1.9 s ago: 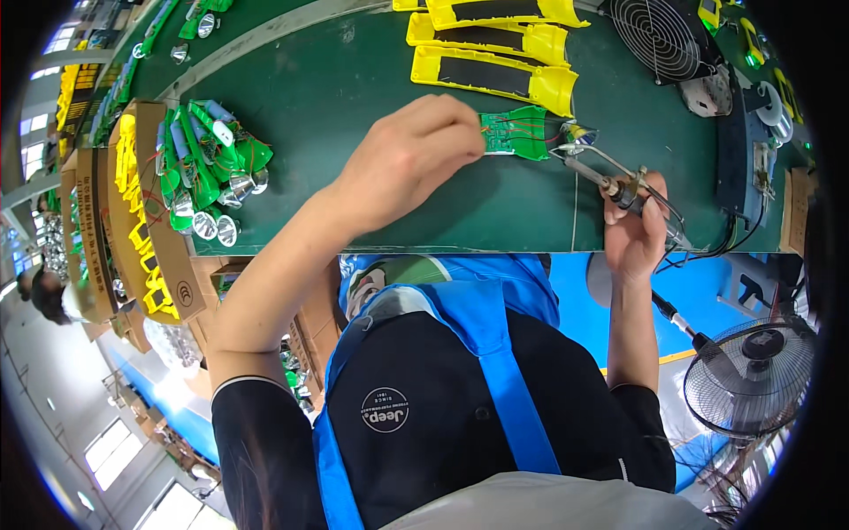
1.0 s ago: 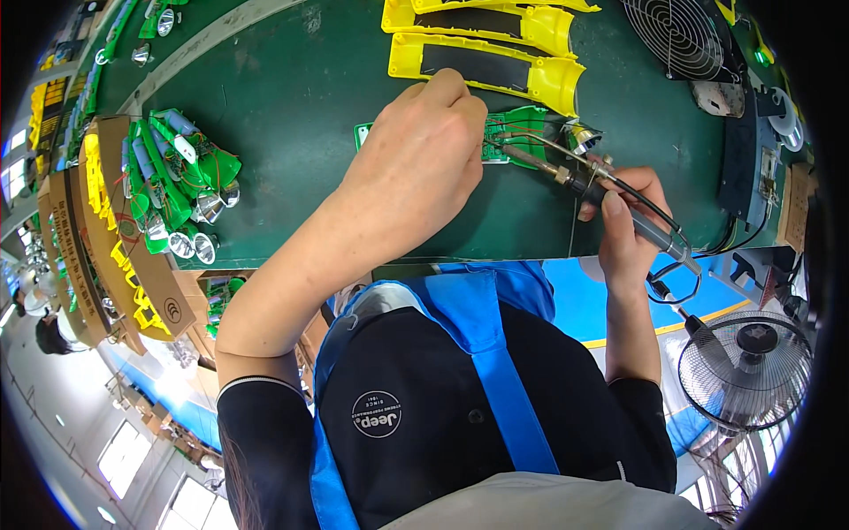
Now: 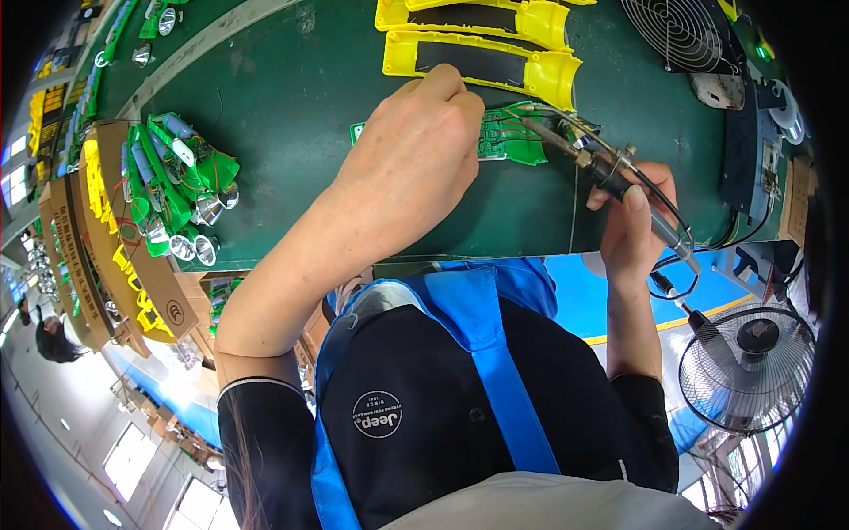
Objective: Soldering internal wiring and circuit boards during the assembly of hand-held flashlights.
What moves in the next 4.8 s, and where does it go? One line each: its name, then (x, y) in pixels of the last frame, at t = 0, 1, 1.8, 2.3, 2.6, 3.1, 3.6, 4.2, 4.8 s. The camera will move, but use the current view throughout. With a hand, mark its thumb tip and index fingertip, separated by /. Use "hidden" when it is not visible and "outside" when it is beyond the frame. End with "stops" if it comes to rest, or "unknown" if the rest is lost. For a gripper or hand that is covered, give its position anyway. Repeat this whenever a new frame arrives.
soldering iron with solder feed tube: (608, 176) (654, 143) (595, 114) (576, 116) (581, 116) (603, 112) (606, 111) (606, 65) (637, 128)
green flashlight half with circuit board: (486, 135) (432, 172) stops
yellow flashlight shell with solar panel: (480, 65) (480, 65) (480, 65) (480, 65) (480, 65) (480, 65) (480, 65) (521, 107) (511, 130)
left hand: (454, 141)/(456, 135) (496, 106)/(492, 100) (447, 105)/(445, 100) (444, 107)/(444, 103) (443, 106)/(443, 102) (443, 105)/(438, 102) (445, 104)/(443, 104) (491, 157)/(499, 154) (489, 134)/(491, 132)
right hand: (632, 188)/(622, 168) (637, 174)/(660, 134) (610, 103)/(602, 102) (585, 100)/(587, 101) (595, 101)/(592, 102) (630, 118)/(613, 104) (635, 122)/(619, 104) (635, 84)/(618, 54) (663, 128)/(639, 120)

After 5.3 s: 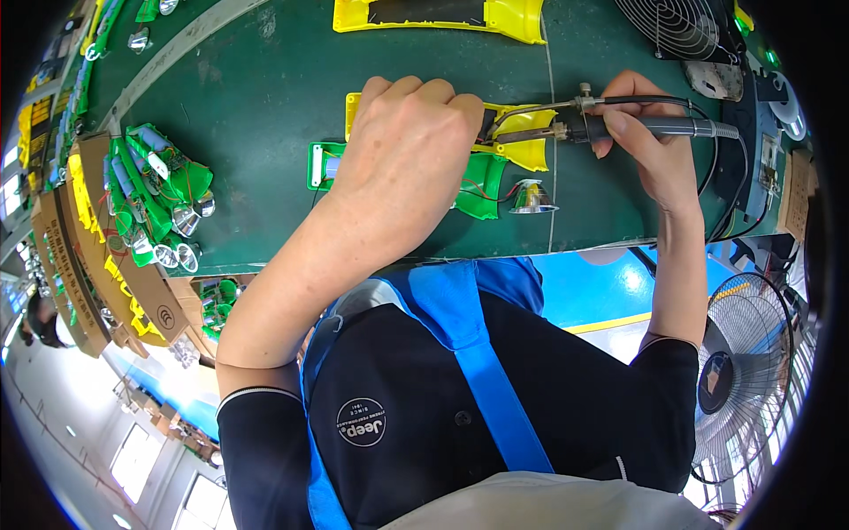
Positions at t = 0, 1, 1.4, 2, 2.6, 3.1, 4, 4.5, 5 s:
soldering iron with solder feed tube: (594, 127) (635, 137) (626, 130) (577, 164) (562, 175) (600, 173) (592, 177) (656, 100) (590, 60)
green flashlight half with circuit board: (470, 183) (470, 183) (470, 183) (446, 191) (438, 189) (442, 184) (443, 181) (414, 174) (411, 200)
yellow flashlight shell with solar panel: (484, 129) (443, 129) (443, 129) (443, 129) (443, 129) (443, 129) (443, 129) (446, 118) (388, 163)
yellow flashlight shell with solar panel: (438, 13) (438, 13) (438, 13) (438, 13) (438, 13) (438, 13) (438, 13) (438, 13) (456, 55)
left hand: (454, 128)/(452, 130) (414, 135)/(440, 121) (361, 206)/(367, 202) (406, 184)/(411, 185) (406, 186)/(401, 188) (408, 185)/(403, 188) (406, 188)/(402, 189) (393, 108)/(397, 81) (344, 222)/(317, 194)
right hand: (603, 116)/(600, 112) (667, 147)/(637, 123) (658, 143)/(631, 115) (597, 149)/(581, 145) (572, 164)/(570, 151) (627, 174)/(604, 152) (615, 174)/(600, 159) (653, 138)/(666, 86) (567, 63)/(591, 32)

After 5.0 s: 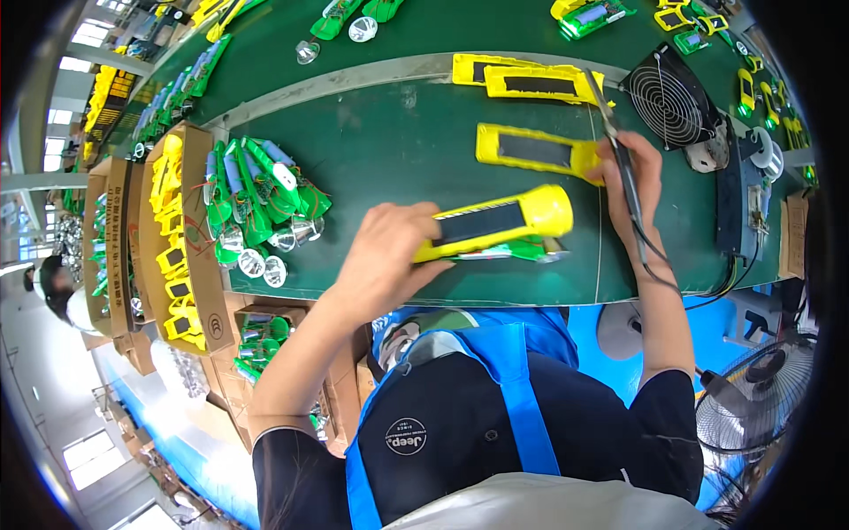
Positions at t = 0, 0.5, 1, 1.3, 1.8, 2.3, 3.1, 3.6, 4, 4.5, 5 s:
soldering iron with solder feed tube: (620, 156) (592, 186) (594, 179) (595, 147) (656, 244) (617, 253) (604, 251) (602, 251) (610, 250) (634, 231) (638, 174)
green flashlight half with circuit board: (501, 250) outside (487, 14) (487, 14) hidden hidden hidden hidden hidden hidden hidden
yellow flashlight shell with solar panel: (488, 221) outside outside hidden hidden hidden hidden hidden hidden hidden hidden
yellow flashlight shell with solar panel: (539, 151) (550, 173) (535, 148) stops
green flashlight half with circuit board: (383, 7) (383, 7) (396, 3) (396, 190) (517, 213) (518, 214) (519, 215) (521, 215) (520, 215) (519, 215) (487, 232)
left hand: (440, 267)/(436, 233) (479, 12)/outside (394, 17)/outside (420, 200)/(407, 155) (486, 240)/(514, 226) (508, 223)/(514, 213) unknown
right hand: (604, 160)/(620, 136) (578, 209)/(592, 181) (575, 202)/(588, 170) (580, 152)/(592, 124) (680, 253)/(669, 241) (631, 252)/(625, 245) (616, 249)/(615, 244) (614, 252)/(615, 244) (626, 251)/(622, 243) (649, 240)/(642, 225) (640, 198)/(651, 169)

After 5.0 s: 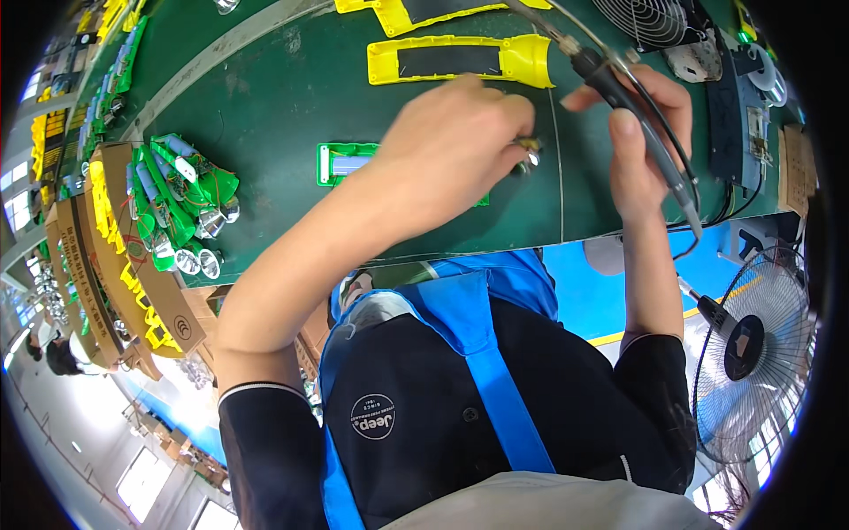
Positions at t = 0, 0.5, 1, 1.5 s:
soldering iron with solder feed tube: (605, 82) (550, 104) (565, 115) (545, 114)
yellow flashlight shell with solar panel: (458, 61) (469, 78) (479, 111) (479, 111)
left hand: (510, 144)/(513, 133) (412, 110)/(414, 112) (427, 101)/(424, 96) (425, 99)/(422, 94)
right hand: (610, 115)/(623, 76) (521, 111)/(525, 76) (581, 102)/(570, 106) (558, 100)/(559, 101)

